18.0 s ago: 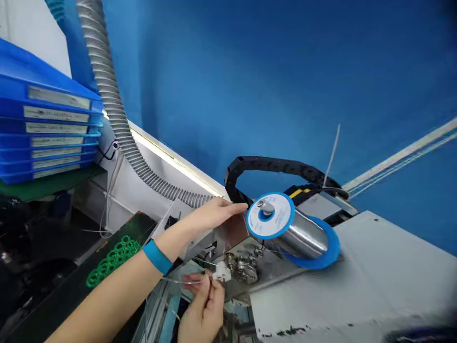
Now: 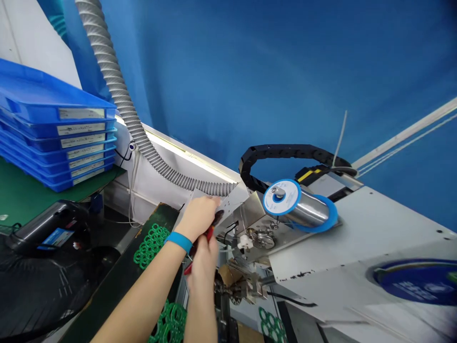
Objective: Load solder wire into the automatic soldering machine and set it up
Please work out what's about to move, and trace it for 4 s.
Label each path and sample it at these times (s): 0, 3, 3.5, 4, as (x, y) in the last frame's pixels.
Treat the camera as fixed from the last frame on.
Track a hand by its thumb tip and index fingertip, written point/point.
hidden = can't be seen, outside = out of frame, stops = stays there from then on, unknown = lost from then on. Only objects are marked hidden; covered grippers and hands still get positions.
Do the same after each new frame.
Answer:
thin silver solder wire: hidden (211, 268) (230, 273) (233, 264)
left hand: (212, 208)/(216, 209) outside (231, 264)/(232, 252) (249, 212)/(243, 218)
right hand: (200, 232)/(199, 223) (204, 278)/(211, 267) (236, 290)/(216, 274) (223, 277)/(208, 269)

